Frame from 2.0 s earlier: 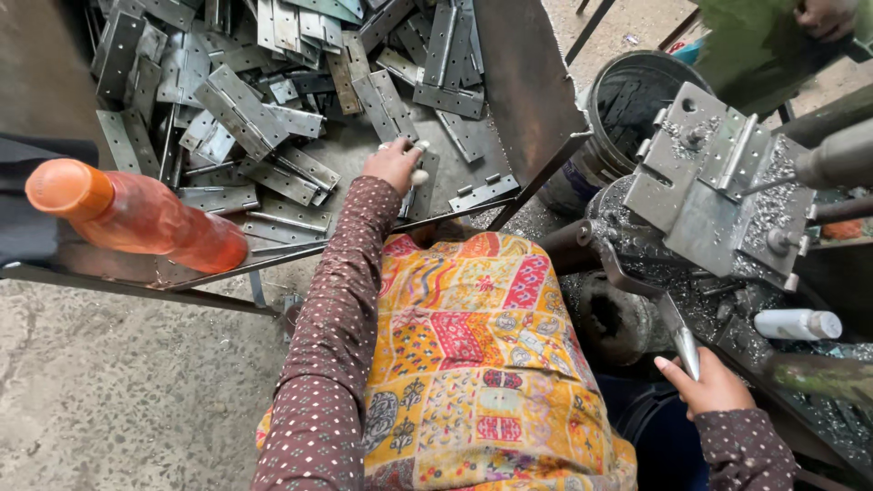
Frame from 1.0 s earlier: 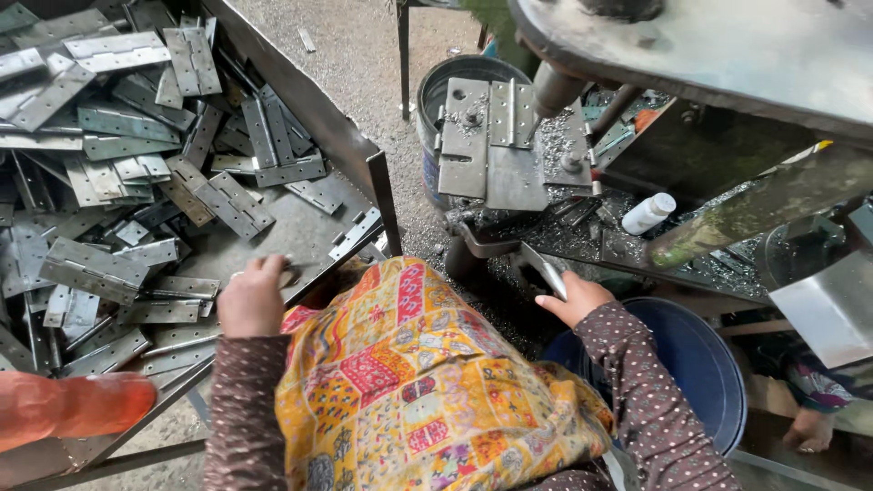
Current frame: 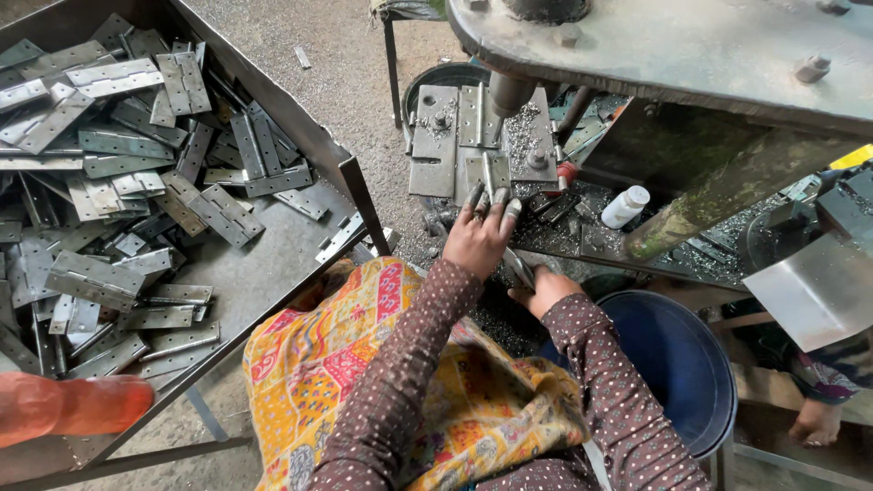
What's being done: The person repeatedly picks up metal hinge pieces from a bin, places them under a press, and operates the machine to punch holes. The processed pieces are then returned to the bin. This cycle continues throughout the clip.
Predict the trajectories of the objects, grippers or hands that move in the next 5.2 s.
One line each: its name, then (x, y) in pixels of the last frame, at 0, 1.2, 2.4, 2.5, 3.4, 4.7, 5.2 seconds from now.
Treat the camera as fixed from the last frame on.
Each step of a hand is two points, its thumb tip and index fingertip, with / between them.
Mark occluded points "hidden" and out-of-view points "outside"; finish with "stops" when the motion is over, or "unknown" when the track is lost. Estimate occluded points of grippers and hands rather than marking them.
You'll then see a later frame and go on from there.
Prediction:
steel press lever handle: (520, 269) (520, 273) (522, 270) (524, 271) (531, 280) (521, 272) (515, 290)
steel hinge with holes: (487, 179) (481, 164) (484, 134) (482, 125) (515, 231) (485, 173) (486, 165)
left hand: (497, 230)/(509, 203) (476, 202)/(471, 194) (481, 178)/(479, 169) (478, 170)/(476, 169) (500, 245)/(494, 230) (491, 218)/(473, 189) (482, 194)/(473, 174)
right hand: (509, 297)/(536, 282) (517, 301)/(543, 278) (521, 303)/(547, 284) (521, 303)/(546, 287) (558, 256)/(569, 246) (512, 289)/(532, 267) (514, 317)/(534, 297)

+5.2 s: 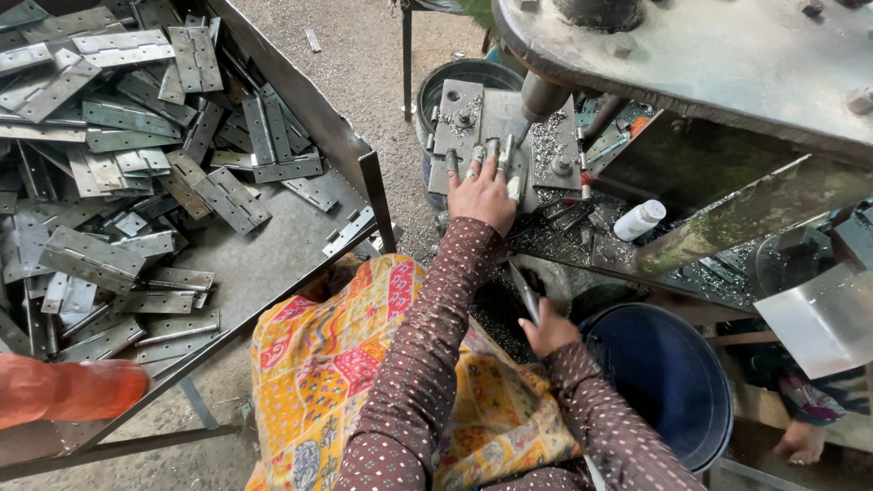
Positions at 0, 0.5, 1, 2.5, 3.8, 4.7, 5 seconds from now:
steel press lever handle: (524, 291) (535, 267) (533, 271) (524, 299) (540, 274) (530, 283) (528, 280)
steel hinge with holes: (507, 161) (508, 156) (502, 151) (503, 123) (508, 103) stops
steel hinge with holes: (231, 200) (231, 200) (231, 200) (231, 200) (264, 199) (511, 161) (508, 165)
left hand: (503, 192)/(494, 170) (498, 187)/(494, 176) (497, 196)/(492, 193) (506, 188)/(503, 172) (267, 225)/(250, 220) (499, 212)/(496, 192) (499, 207)/(495, 195)
right hand: (521, 318)/(542, 300) (531, 296)/(557, 282) (532, 302)/(558, 290) (519, 327)/(543, 310) (535, 303)/(561, 294) (528, 312)/(551, 302) (525, 312)/(551, 297)

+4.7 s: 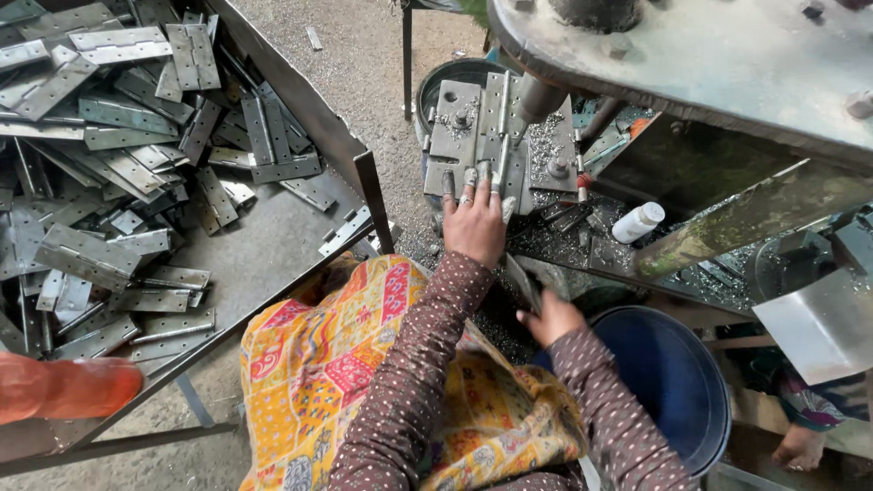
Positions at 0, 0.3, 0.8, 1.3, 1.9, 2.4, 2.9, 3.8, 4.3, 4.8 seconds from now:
steel press lever handle: (524, 284) (522, 281) (522, 290) (528, 285) (523, 295) (518, 296) (525, 281) (543, 287) (544, 285) (529, 280)
steel hinge with holes: (502, 162) (499, 165) (502, 162) (505, 140) (504, 153) (499, 134) (500, 121) (535, 234) (484, 173) (500, 166)
left hand: (492, 213)/(489, 193) (491, 208)/(488, 196) (488, 211)/(485, 195) (493, 197)/(487, 187) (490, 201)/(485, 191) (496, 185)/(491, 172) (492, 166)/(491, 160) (511, 237)/(513, 227) (477, 203)/(467, 176) (494, 199)/(489, 181)
right hand: (522, 313)/(545, 303) (518, 312)/(545, 298) (516, 321)/(538, 306) (517, 318)/(541, 314) (514, 325)/(536, 307) (516, 321)/(538, 306) (521, 314)/(546, 300) (569, 261)/(588, 252) (559, 267)/(571, 262) (527, 299)/(553, 284)

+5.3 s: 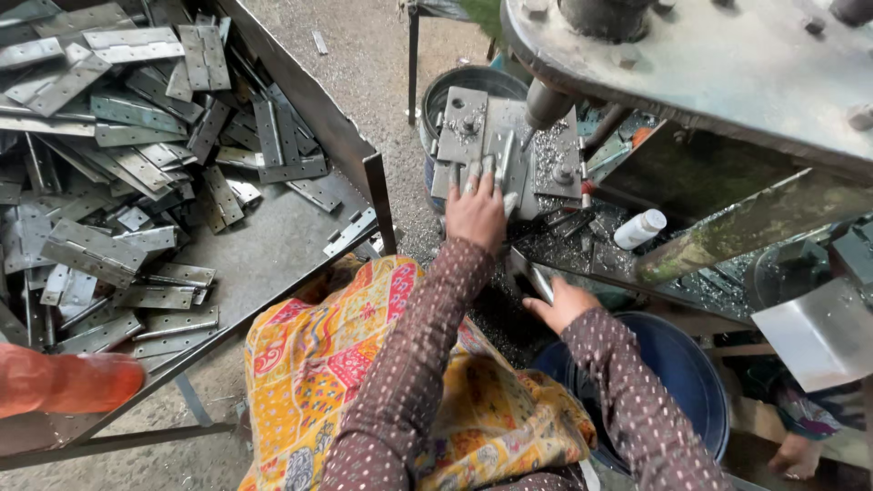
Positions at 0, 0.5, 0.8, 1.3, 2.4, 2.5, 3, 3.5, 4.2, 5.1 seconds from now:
steel press lever handle: (536, 278) (532, 286) (528, 299) (532, 281) (524, 297) (527, 296) (529, 295) (556, 280) (547, 278) (541, 283)
steel hinge with holes: (507, 161) (511, 155) (512, 142) (511, 137) (509, 138) (508, 142) (507, 113) (515, 117) stops
tarnished steel hinge with holes: (220, 198) (220, 198) (220, 198) (220, 198) (220, 198) (220, 198) (220, 198) (220, 198) (240, 217) (519, 187)
left hand: (494, 202)/(492, 193) (503, 197)/(497, 187) (507, 189)/(502, 178) (510, 197)/(505, 189) (505, 195)/(501, 187) (505, 192)/(503, 181) (508, 180)/(505, 177) (280, 209)/(253, 196) (252, 237)/(236, 234) (505, 232)/(503, 215)
right hand: (529, 308)/(555, 297) (530, 318)/(555, 306) (527, 320)/(555, 305) (529, 309)/(553, 301) (520, 328)/(542, 309) (523, 325)/(548, 307) (525, 325)/(550, 318) (553, 309)/(578, 311) (540, 307)/(559, 309) (534, 315)/(562, 303)

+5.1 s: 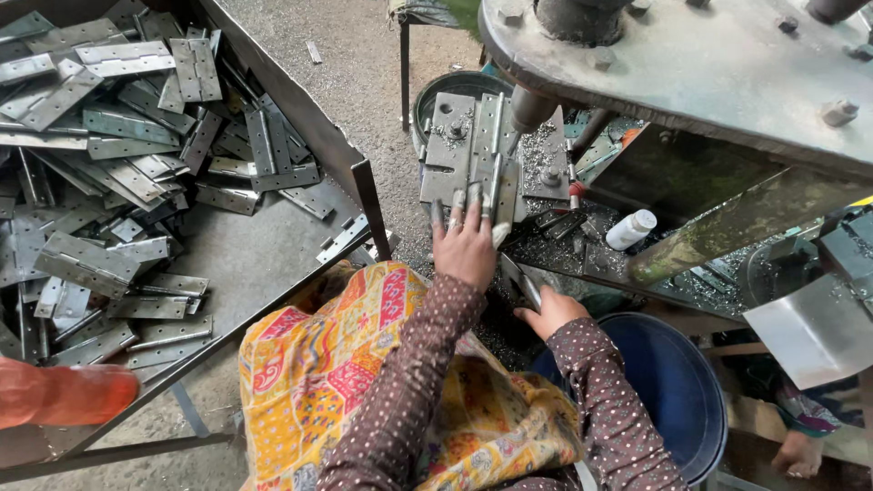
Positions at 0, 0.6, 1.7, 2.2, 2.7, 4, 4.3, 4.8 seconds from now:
steel press lever handle: (524, 282) (521, 274) (518, 302) (516, 301) (511, 306) (537, 293) stops
tarnished steel hinge with holes: (495, 187) (492, 175) (492, 168) (492, 143) (489, 130) (459, 164) stops
left hand: (485, 232)/(483, 216) (496, 227)/(484, 211) (486, 215)/(483, 203) (491, 198)/(489, 185) (483, 183)/(483, 180) (493, 204)/(495, 182) (465, 177)/(438, 145) (460, 184)/(436, 161)
right hand: (518, 315)/(545, 302) (516, 304)/(544, 289) (512, 333)/(539, 319) (509, 337)/(533, 316) (510, 329)/(529, 320) (554, 274)/(572, 260) (552, 276)/(568, 264) (551, 281)/(564, 268)

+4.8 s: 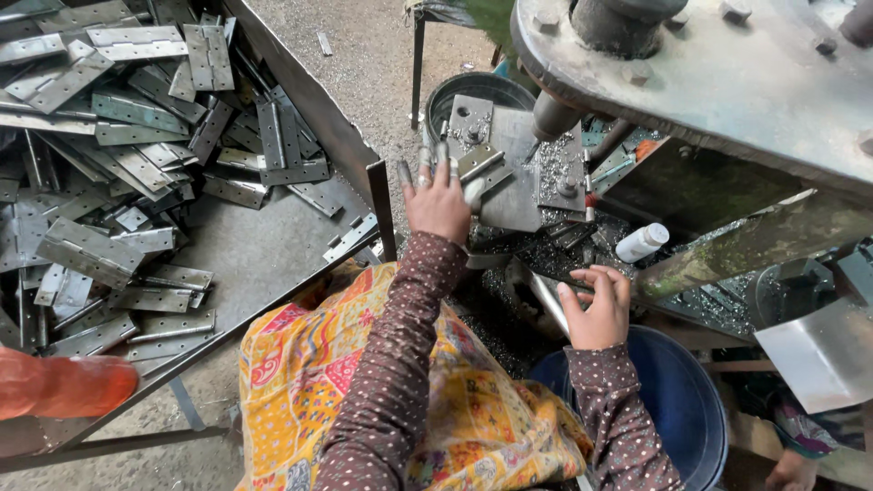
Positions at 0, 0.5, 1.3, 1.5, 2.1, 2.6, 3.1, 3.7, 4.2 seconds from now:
steel press lever handle: (547, 300) (536, 290) (526, 309) (526, 308) (532, 302) (528, 296) (526, 305) (535, 289) (530, 293)
tarnished steel hinge with holes: (480, 170) (510, 181) (513, 162) (512, 165) (514, 150) (511, 141) (511, 152) (515, 146) (515, 144)
left hand: (474, 188)/(450, 164) (503, 223)/(497, 204) (507, 198)/(498, 190) (501, 217)/(496, 206) (508, 201)/(506, 188) (508, 204)/(506, 190) (508, 212)/(504, 203) (513, 194)/(508, 183) (511, 189)/(507, 184)
right hand: (562, 290)/(575, 278) (537, 313)/(561, 290) (520, 333)/(541, 323) (519, 339)/(539, 328) (525, 332)/(551, 319) (522, 328)/(546, 323) (521, 326)/(545, 322) (529, 317)/(558, 306) (525, 325)/(551, 321)

